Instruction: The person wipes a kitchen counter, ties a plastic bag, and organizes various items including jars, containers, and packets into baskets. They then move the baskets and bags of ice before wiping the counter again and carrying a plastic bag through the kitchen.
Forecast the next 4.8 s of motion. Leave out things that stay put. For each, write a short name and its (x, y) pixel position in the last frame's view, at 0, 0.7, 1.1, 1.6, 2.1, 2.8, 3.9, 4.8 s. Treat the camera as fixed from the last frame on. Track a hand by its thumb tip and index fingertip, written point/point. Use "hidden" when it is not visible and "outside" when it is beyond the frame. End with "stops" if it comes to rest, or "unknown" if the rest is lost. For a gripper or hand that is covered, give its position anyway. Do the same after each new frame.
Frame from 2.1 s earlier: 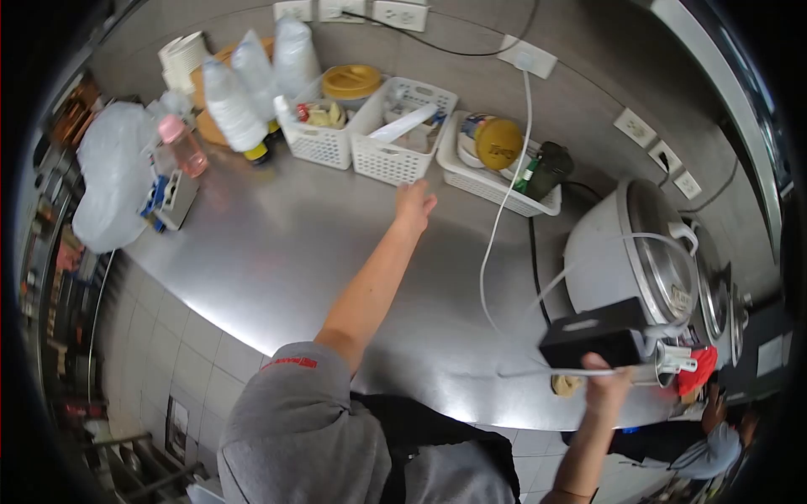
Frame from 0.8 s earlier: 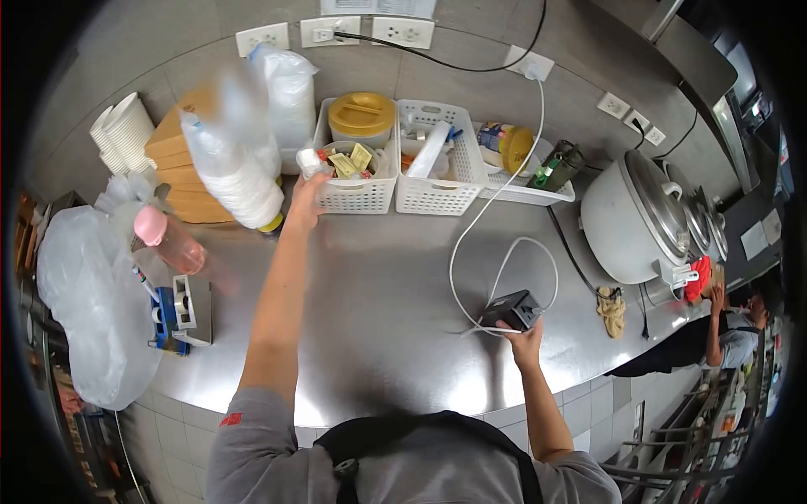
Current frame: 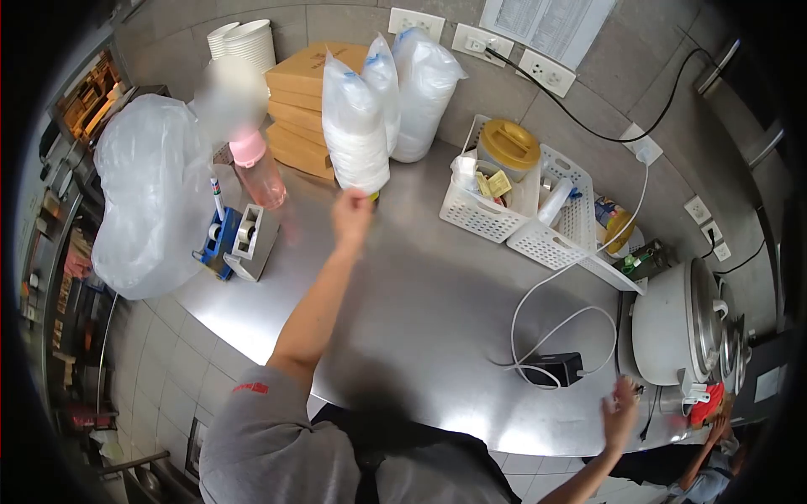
bagged stack of white cups on yellow-labelled bottle: (354, 129) (374, 133) (448, 124) (444, 132) stops
pink water bottle: (257, 168) (257, 168) (257, 168) (257, 168) (266, 160) (499, 491) hidden hidden
left hand: (367, 203)/(363, 198) (367, 201)/(351, 159) (426, 187)/(410, 147) (384, 185)/(373, 160) (274, 163)/(244, 144) (386, 426)/(436, 408) (398, 406)/(421, 389) (172, 274)/(160, 240)
right hand: (602, 405)/(621, 378) (438, 83)/(434, 53) (495, 55)/(492, 52) (415, 99)/(434, 52) (268, 188)/(297, 147) outside/(501, 503) (404, 388)/(420, 386) (203, 310)/(213, 275)

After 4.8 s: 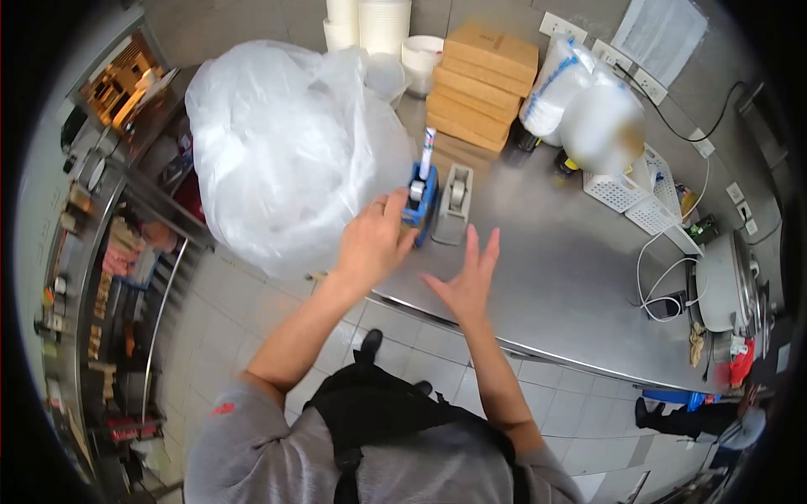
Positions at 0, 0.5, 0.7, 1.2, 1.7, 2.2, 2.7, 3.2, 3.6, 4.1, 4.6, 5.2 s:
black power bank with white cable: (675, 304) (675, 304) (675, 304) (675, 304) (675, 304) (675, 304) (675, 304) (675, 304) (675, 304) (688, 317) (661, 230) (561, 164)
blue tape dispenser: (420, 202) (414, 174) (410, 148) (408, 138) stops
grey tape dispenser: (454, 204) (451, 168) (445, 142) stops
large translucent plastic bag: (296, 157) (280, 155) (273, 156) (253, 158) (271, 155) (512, 484) outside (634, 474) (621, 485) (658, 464) (643, 436) (654, 435)
left hand: (406, 231)/(395, 188) (268, 194)/(254, 146) (252, 199)/(239, 158) (207, 160)/(172, 129) (227, 221)/(232, 194) (461, 425)/(472, 409) (552, 479)/(577, 463) (638, 486)/(647, 474) (699, 370)/(718, 347) (688, 327)/(690, 304) (667, 236)/(659, 203) (565, 169)/(549, 139)
right hand: (432, 274)/(472, 229) (392, 200)/(421, 169) (392, 171)/(418, 143) (285, 167)/(331, 123) (275, 253)/(295, 225) outside outside (629, 479)/(655, 479) (629, 501)/(631, 503) (664, 469)/(668, 470) (665, 452)/(668, 455) (674, 450)/(677, 454)

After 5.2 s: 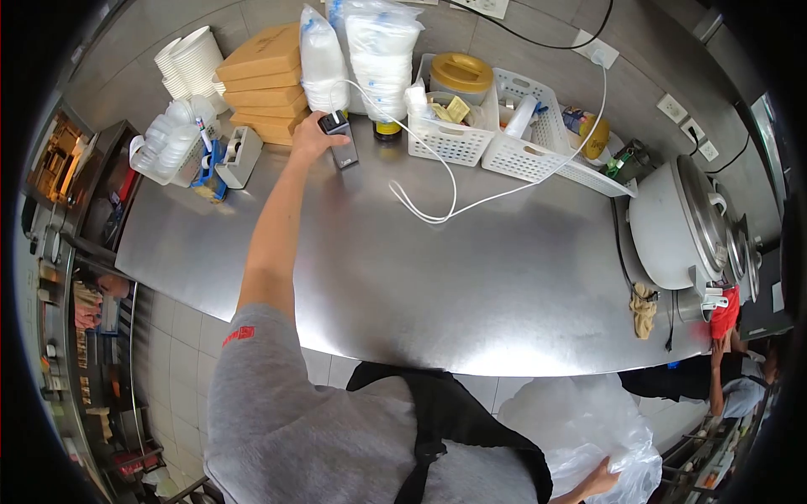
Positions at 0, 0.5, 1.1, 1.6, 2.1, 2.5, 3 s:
black power bank with white cable: (339, 139) (340, 134) (340, 128) (398, 143) (553, 290) hidden hidden
large translucent plastic bag: (583, 435) (568, 454) (564, 458) (569, 478) (603, 493) (640, 493) (678, 488)
left hand: (346, 142)/(326, 116) (354, 150)/(339, 127) (358, 148)/(319, 140) (412, 128)/(372, 108) (646, 349)/(661, 336) (658, 343)/(659, 330) (687, 459)/(690, 459)
right hand: (609, 458)/(617, 461) (591, 476)/(599, 483) (585, 482)/(591, 496) (592, 499)/(600, 502) (614, 501)/(618, 501) (643, 499)/(646, 498) (674, 497)/(675, 497)

